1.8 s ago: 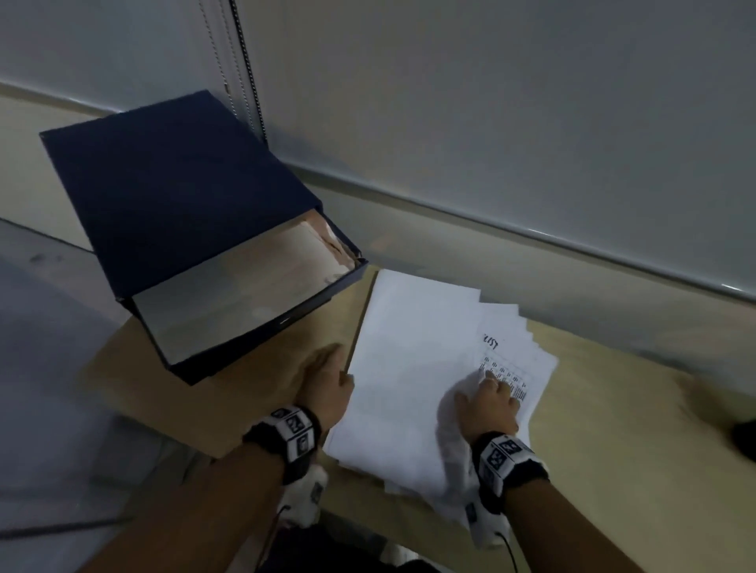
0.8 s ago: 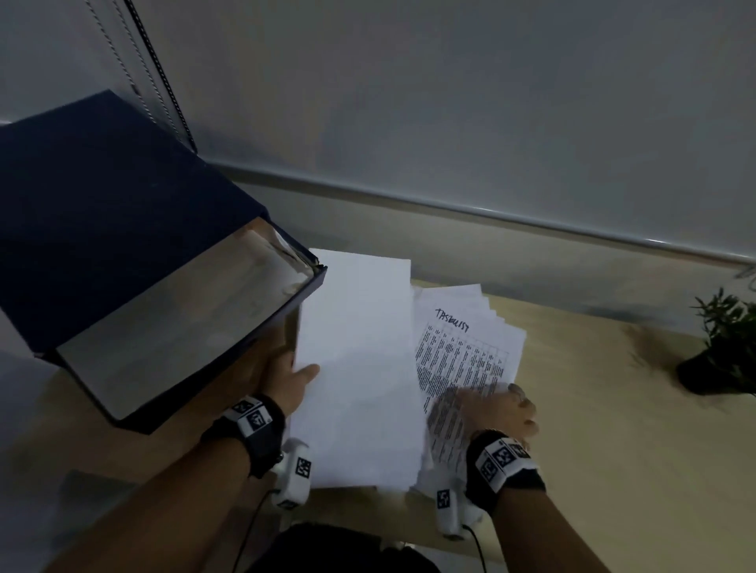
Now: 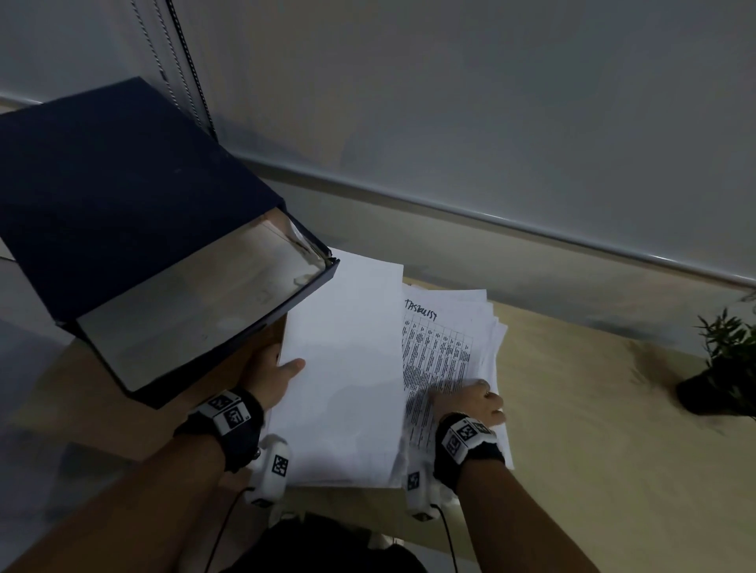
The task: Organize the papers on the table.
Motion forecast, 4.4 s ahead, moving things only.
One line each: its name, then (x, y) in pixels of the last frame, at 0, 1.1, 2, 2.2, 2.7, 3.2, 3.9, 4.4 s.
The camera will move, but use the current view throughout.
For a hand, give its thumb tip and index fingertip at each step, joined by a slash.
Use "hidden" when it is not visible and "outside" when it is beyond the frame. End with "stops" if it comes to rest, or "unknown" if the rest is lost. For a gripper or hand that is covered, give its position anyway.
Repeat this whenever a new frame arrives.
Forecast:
main stack of white papers: (343, 369) (348, 372) (347, 379) (335, 379) (334, 384) (330, 384) (350, 379) (364, 381)
printed sheets headed Tasklist: (439, 372) (500, 294) (353, 371) (339, 371) (331, 375) (327, 375) (351, 370) (364, 373)
bunch of blank white sheets: hidden (444, 355) (444, 355) (444, 355) (424, 360) (425, 364) (470, 355) (520, 288)
left hand: (301, 360)/(302, 353) (302, 359)/(295, 342) (311, 364)/(292, 341) (297, 364)/(280, 343) (295, 370)/(284, 343) (293, 368)/(280, 343) (312, 362)/(293, 337) (328, 365)/(319, 342)
right hand: (431, 390)/(480, 389) (518, 321)/(532, 321) (443, 393)/(479, 382) (426, 393)/(484, 382) (412, 397)/(436, 381) (433, 394)/(456, 373) (515, 344)/(528, 328) (585, 290)/(593, 279)

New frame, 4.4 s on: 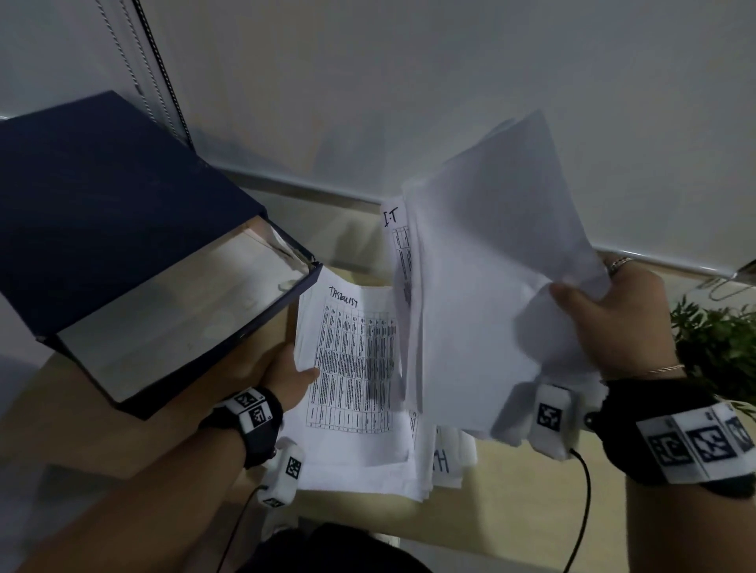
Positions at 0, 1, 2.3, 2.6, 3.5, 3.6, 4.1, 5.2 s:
main stack of white papers: (352, 384) (352, 392) (426, 243) (397, 311) (377, 386) (370, 384) (374, 387) (402, 302)
bunch of blank white sheets: (496, 284) (531, 244) (450, 238) hidden hidden hidden hidden hidden
printed sheets headed IT: hidden (475, 425) (475, 425) (472, 366) (541, 310) (529, 296) (381, 375) hidden
printed sheets headed HR: hidden hidden hidden hidden hidden hidden (453, 347) (388, 412)
left hand: (316, 370)/(306, 348) (318, 378)/(309, 351) (332, 309)/(335, 279) (348, 324)/(336, 324) (341, 369)/(313, 360) (339, 367)/(318, 354) (339, 366)/(319, 345) (344, 316)/(347, 322)
right hand: (554, 282)/(562, 272) (586, 271)/(598, 262) (452, 308)/(464, 289) (449, 378)/(483, 353) (557, 317)/(567, 320) (552, 312)/(560, 312) (433, 393)/(433, 366) (405, 393)/(458, 382)

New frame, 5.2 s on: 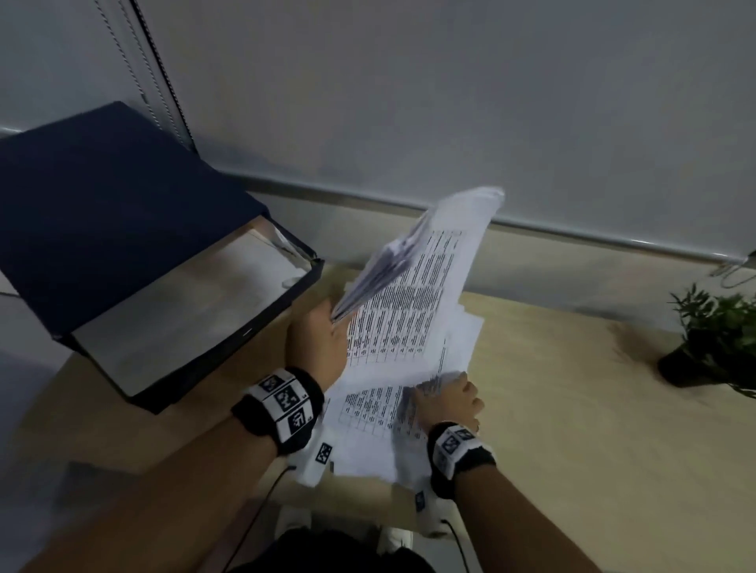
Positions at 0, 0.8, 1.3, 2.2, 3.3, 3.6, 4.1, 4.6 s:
main stack of white papers: (404, 295) (371, 331) (372, 393) (399, 336) (363, 334) (357, 324) (354, 321) (351, 340)
printed sheets headed HR: (396, 408) (452, 369) (514, 296) (403, 330) hidden hidden hidden hidden
printed sheets headed Admin: hidden (375, 456) (375, 456) hidden (439, 357) (425, 358) (416, 352) (452, 346)
left hand: (348, 311)/(351, 317) (330, 330)/(327, 325) (347, 366)/(327, 371) (347, 345)/(346, 317) (316, 333)/(311, 328) (299, 337)/(304, 321) (285, 347)/(301, 320) (303, 345)/(299, 326)
right hand: (412, 388)/(465, 376) (461, 379)/(469, 379) (547, 306)/(562, 310) (436, 344)/(461, 322) (425, 389)/(460, 371) (415, 390)/(450, 376) (403, 387)/(437, 369) (474, 371)/(484, 363)

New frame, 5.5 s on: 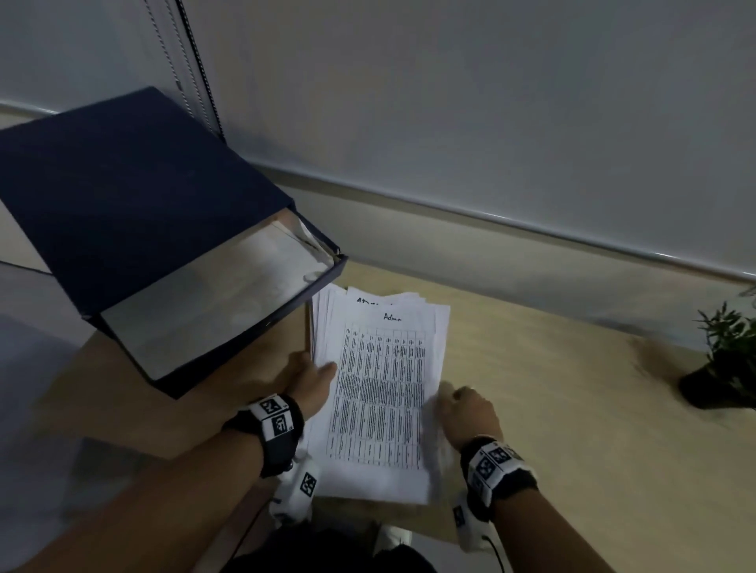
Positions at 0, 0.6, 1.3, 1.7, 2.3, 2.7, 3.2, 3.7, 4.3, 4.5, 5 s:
main stack of white papers: (380, 392) (384, 382) (450, 300) (452, 313) (448, 312) (449, 311) (445, 312) (438, 333) (435, 324) (440, 323) (434, 323)
left hand: (337, 359)/(311, 364) (349, 361)/(335, 347) (387, 306)/(380, 285) (404, 263)/(368, 223) (391, 237)/(405, 222) (392, 230)/(405, 226) (415, 260)/(405, 228) (410, 302)/(388, 273) (376, 244)/(385, 240) (375, 238)/(384, 231) (399, 279)/(378, 268)
right hand: (445, 394)/(448, 404) (410, 371)/(443, 347) (485, 322)/(494, 320) (513, 284)/(555, 264) (533, 270)/(532, 262) (554, 272)/(557, 261) (500, 281)/(555, 252) (483, 314)/(501, 297) (543, 272)/(539, 274) (546, 277)/(558, 264) (481, 315)/(494, 302)

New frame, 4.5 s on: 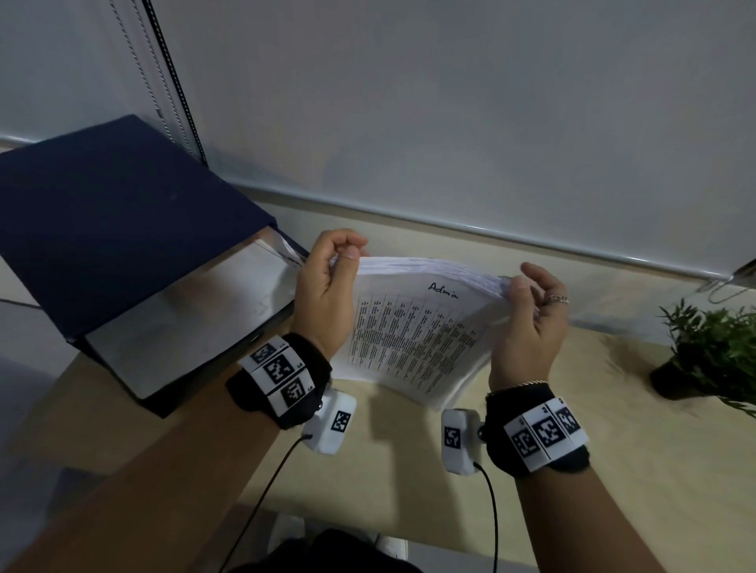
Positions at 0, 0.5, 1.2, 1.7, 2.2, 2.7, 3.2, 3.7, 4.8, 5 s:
main stack of white papers: (419, 328) (414, 329) (442, 321) (458, 331) (434, 346) (429, 355) (427, 355) (425, 356) (458, 315) (457, 283)
left hand: (354, 251)/(362, 244) (378, 289)/(358, 278) (392, 296)/(384, 281) (377, 317)/(376, 308) (360, 336)/(358, 332) (349, 316)/(361, 320) (367, 321)/(367, 301) (375, 334)/(378, 308) (415, 302)/(407, 301) (397, 304)/(393, 291)
right hand: (514, 280)/(524, 268) (458, 319)/(470, 307) (517, 316)/(615, 312) (530, 334)/(534, 328) (501, 368)/(516, 355) (523, 355)/(524, 349) (504, 364)/(508, 341) (505, 364)/(516, 333) (503, 321)/(549, 294) (501, 312)/(506, 297)

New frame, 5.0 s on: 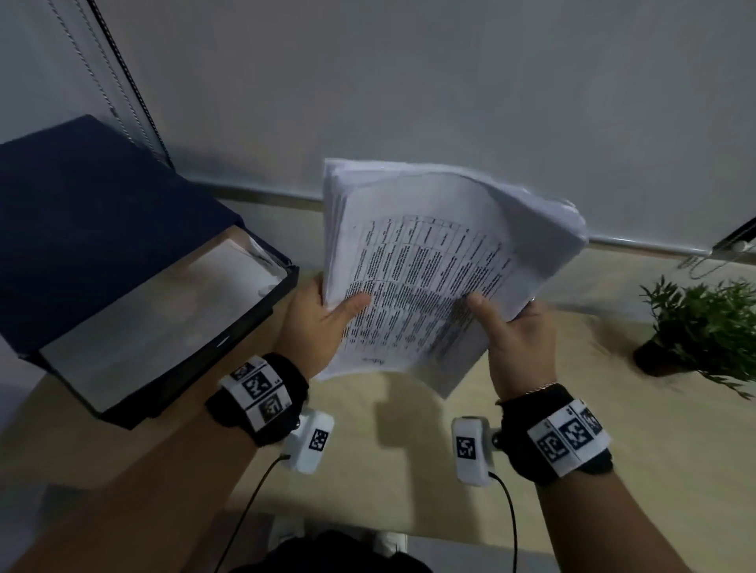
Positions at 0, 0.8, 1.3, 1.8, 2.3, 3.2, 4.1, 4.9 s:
main stack of white papers: (428, 274) (397, 322) (400, 322) (418, 311) (414, 310) (409, 344) (396, 345) (393, 355)
left hand: (368, 299)/(362, 286) (319, 248)/(328, 226) (363, 297)/(330, 257) (363, 279)/(311, 217) (355, 283)/(352, 276) (333, 342)/(324, 333) (342, 335)/(336, 308) (326, 340)/(336, 305)
right hand: (474, 301)/(478, 286) (491, 285)/(481, 269) (441, 324)/(459, 295) (456, 301)/(460, 292) (488, 309)/(573, 273) (471, 360)/(489, 349) (481, 344)/(475, 334) (481, 353)/(484, 344)

